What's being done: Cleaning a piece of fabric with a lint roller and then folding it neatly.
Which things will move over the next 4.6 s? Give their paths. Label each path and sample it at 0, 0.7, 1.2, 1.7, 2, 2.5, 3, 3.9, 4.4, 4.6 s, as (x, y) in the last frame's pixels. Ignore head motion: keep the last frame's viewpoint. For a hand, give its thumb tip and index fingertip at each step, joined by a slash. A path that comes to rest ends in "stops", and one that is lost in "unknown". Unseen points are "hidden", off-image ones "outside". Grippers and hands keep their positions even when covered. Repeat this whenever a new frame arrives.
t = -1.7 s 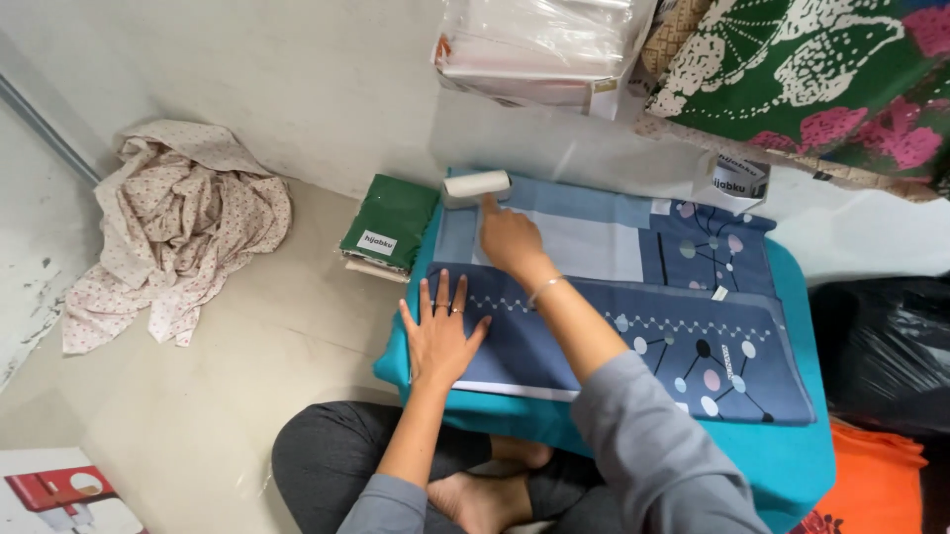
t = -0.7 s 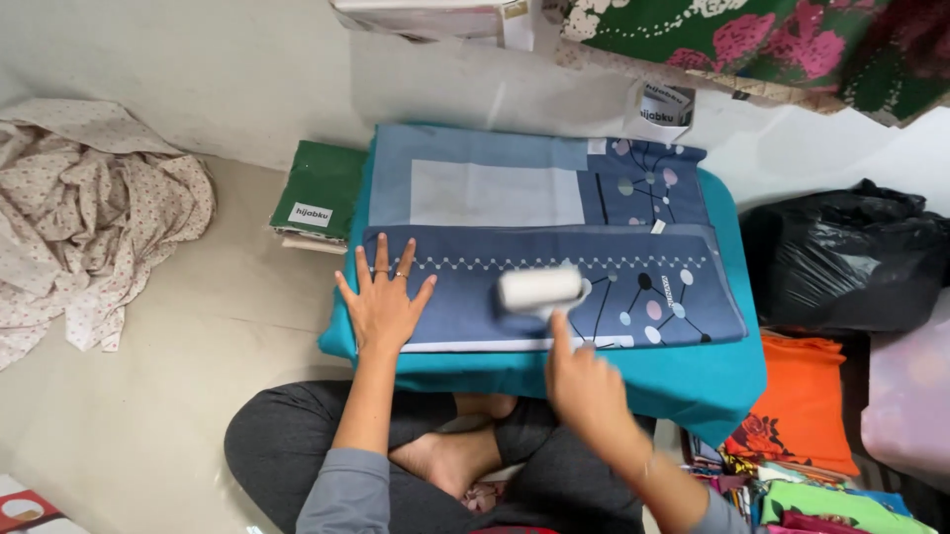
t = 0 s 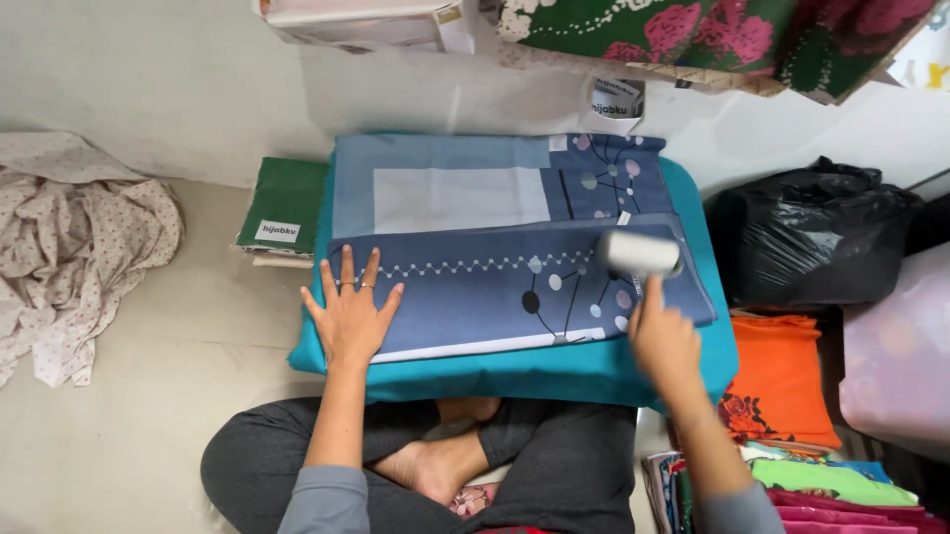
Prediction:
white lint roller with grey handle: (643, 263) (752, 252) outside (898, 155) stops
blue patterned fabric: (512, 245) (512, 245) (512, 245) (521, 248) (506, 256) (502, 253) (515, 275) (518, 292) stops
left hand: (402, 287)/(376, 254) (399, 297)/(370, 257) (398, 295)/(370, 255) (352, 196)/(328, 183) (338, 169)/(318, 167) (342, 135)/(329, 135) (317, 258)/(320, 242) (365, 381)/(365, 356) (349, 375)/(362, 341) (346, 365)/(356, 353)
right hand: (638, 309)/(653, 279) (756, 311)/(778, 275) (941, 122)/outside (757, 188)/(751, 166) (648, 174)/(667, 162) (640, 152)/(651, 149) (713, 229)/(713, 210) (709, 338)/(695, 313) (696, 334)/(689, 318) (698, 334)/(693, 321)

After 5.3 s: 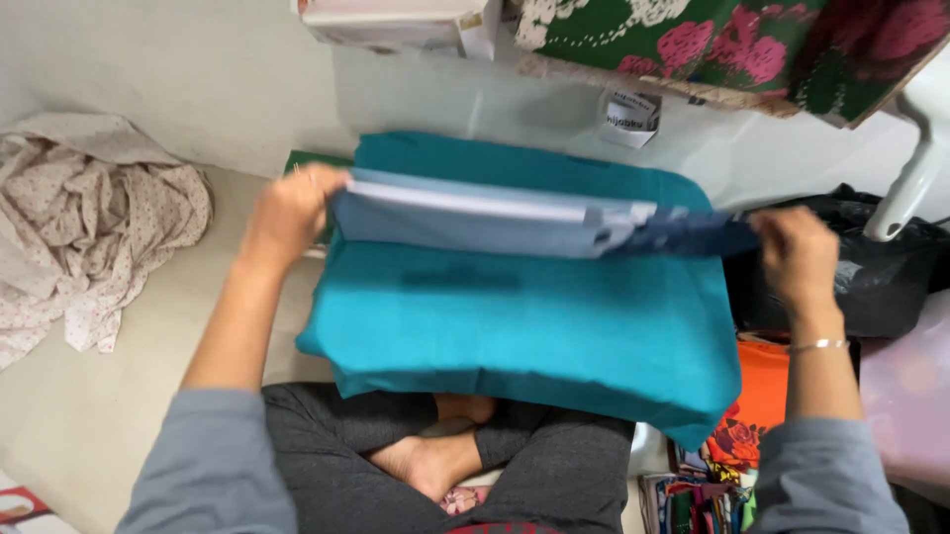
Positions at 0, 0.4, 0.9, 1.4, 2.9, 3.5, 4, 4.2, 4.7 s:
white lint roller with grey handle: (923, 156) (923, 156) (923, 156) (858, 193) (416, 284) (457, 285) (500, 301) (518, 259) (556, 306)
blue patterned fabric: (542, 221) (547, 233) (538, 267) stops
left hand: (318, 200)/(345, 179) (333, 245)/(345, 237) (398, 276)/(397, 267) (424, 257)/(402, 228) (373, 248)/(381, 207) (429, 257)/(414, 227) (451, 280)/(414, 231) (456, 291)/(413, 231) (456, 298)/(413, 233)
right hand: (765, 232)/(759, 221) (782, 289)/(762, 270) (930, 224)/(925, 224) (813, 232)/(844, 195) (438, 336)/(445, 288) (481, 330)/(486, 288) (515, 353)/(527, 308) (531, 303)/(542, 267) (574, 354)/(580, 315)

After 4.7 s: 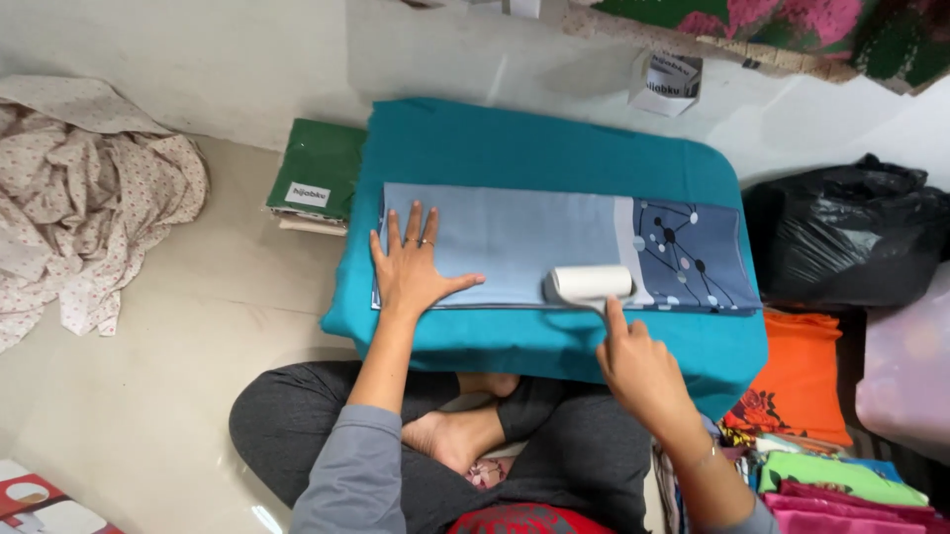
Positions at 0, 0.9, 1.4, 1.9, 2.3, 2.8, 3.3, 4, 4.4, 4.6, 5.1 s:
white lint roller with grey handle: (595, 291) (691, 231) (711, 294) (726, 265) (724, 260) (729, 300) (505, 238) (516, 214) (556, 280) (589, 222) (645, 262)
left hand: (482, 281)/(434, 213) (480, 283)/(433, 215) (480, 283)/(433, 216) (469, 268)/(429, 216) (465, 266)/(429, 217) (464, 262)/(427, 216) (446, 252)/(426, 217) stops
right hand: (607, 338)/(612, 298) (685, 271)/(702, 245) (707, 341)/(722, 307) (715, 318)/(733, 281) (720, 310)/(733, 276) (732, 342)/(742, 313) (525, 288)/(520, 253) (519, 264)/(526, 231) (566, 330)/(571, 295) (594, 268)/(599, 238) (649, 305)/(657, 277)

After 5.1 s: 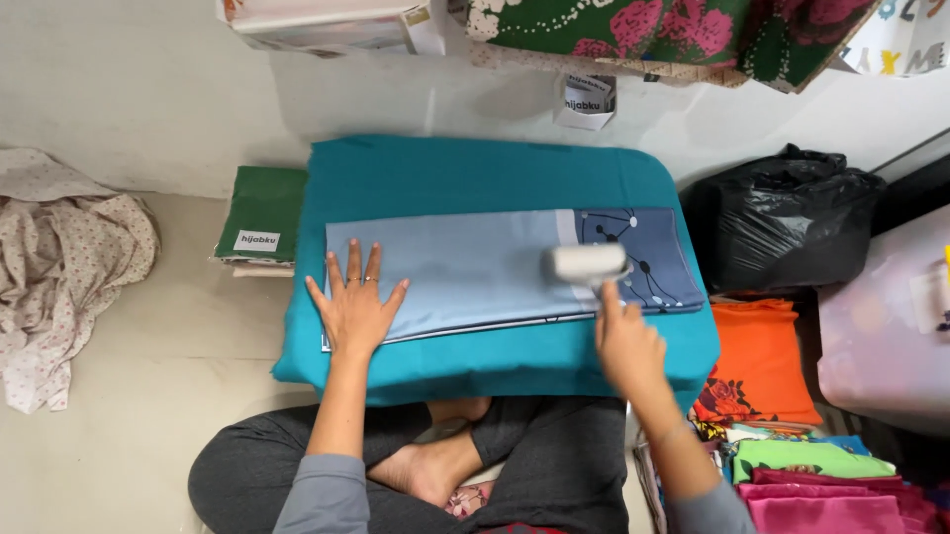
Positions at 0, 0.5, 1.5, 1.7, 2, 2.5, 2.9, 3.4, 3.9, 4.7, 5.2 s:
white lint roller with grey handle: (592, 271) (653, 298) (678, 238) (626, 184) (617, 172) (617, 172) (617, 172) (616, 166) (509, 266) (378, 294) (378, 320)
blue patterned fabric: (508, 271) (508, 271) (508, 271) (508, 271) (512, 273) (514, 259) (525, 287) (508, 275) (508, 287) stops
left hand: (408, 284)/(378, 251) (407, 289)/(375, 252) (392, 347)/(410, 314) (357, 343)/(388, 319) (342, 341)/(369, 320) (293, 250)/(298, 247) (305, 211)/(306, 210) (339, 247)/(313, 249) (319, 303)/(297, 282) (335, 303)/(341, 285) (335, 297)/(335, 279)
right hand: (603, 311)/(608, 283) (654, 344)/(668, 311) (695, 288)/(698, 256) (652, 225)/(657, 197) (620, 239)/(634, 204) (738, 272)/(724, 244) (709, 242)/(706, 236) (637, 197)/(651, 183) (557, 330)/(549, 276) (393, 343)/(401, 303) (391, 370)/(401, 322)

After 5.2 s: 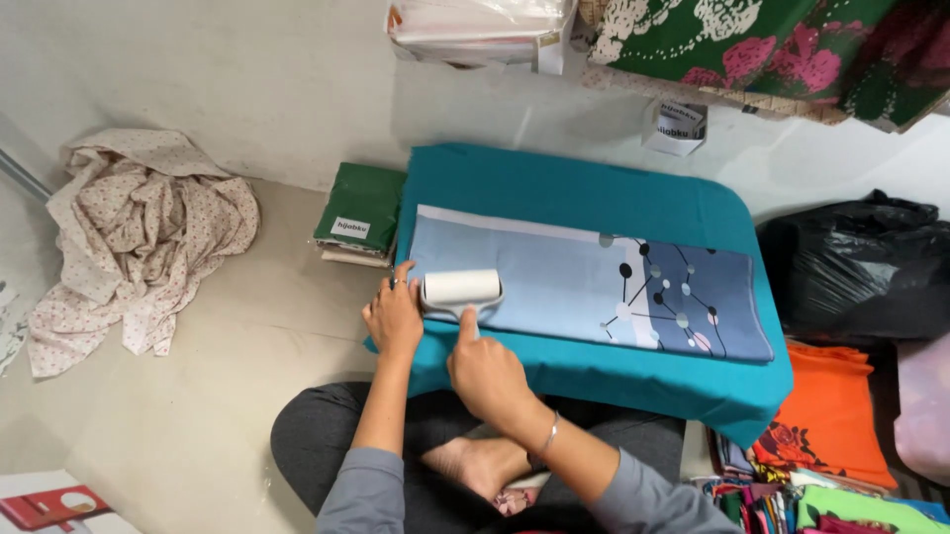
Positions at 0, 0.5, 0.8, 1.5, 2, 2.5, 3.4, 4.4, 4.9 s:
white lint roller with grey handle: (462, 297) (484, 281) (507, 243) (519, 268) (577, 290) (595, 322) (704, 293) (754, 289) outside
left hand: (412, 280)/(413, 264) (409, 282)/(414, 265) (406, 282)/(413, 266) (467, 260)/(461, 237) (468, 262)/(455, 234) (469, 265)/(451, 233) stops
right hand: (460, 349)/(473, 307) (480, 336)/(495, 294) (500, 293)/(515, 259) (511, 319)/(527, 282) (567, 340)/(584, 309) (592, 381)/(609, 340) (692, 337)/(705, 312) (729, 345)/(754, 312) (929, 335)/outside

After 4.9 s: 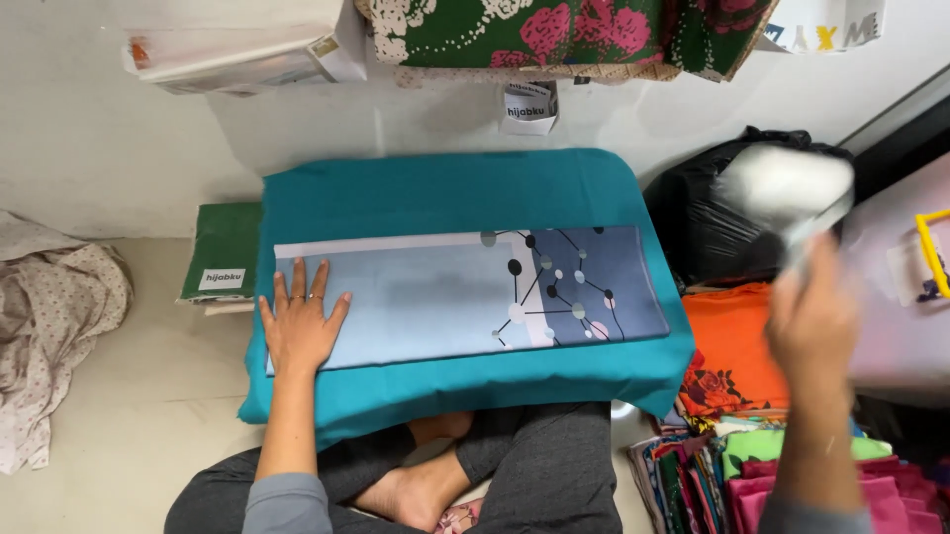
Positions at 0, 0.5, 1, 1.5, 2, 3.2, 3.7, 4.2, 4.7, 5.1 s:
white lint roller with grey handle: (790, 200) (764, 32) (656, 108) stops
blue patterned fabric: (468, 297) (468, 297) (479, 298) (464, 299) (476, 211) (433, 286) (394, 291) (400, 291) (394, 292) (392, 291)
left hand: (349, 298)/(321, 266) (347, 299)/(320, 267) (320, 262)/(326, 245) (272, 261)/(276, 254) (235, 287)/(247, 271) (442, 252)/(466, 236) (355, 284)/(372, 256) (317, 301)/(330, 277) (322, 287)/(333, 277) (319, 276)/(303, 274)
right hand: (784, 281)/(810, 238) (805, 102)/(834, 56) (620, 248)/(601, 216) (629, 248)/(625, 231) (729, 243)/(715, 228) (507, 245)/(510, 222) (478, 280)/(466, 246) (454, 228)/(455, 232) (451, 231)/(459, 231) (448, 228)/(456, 224)

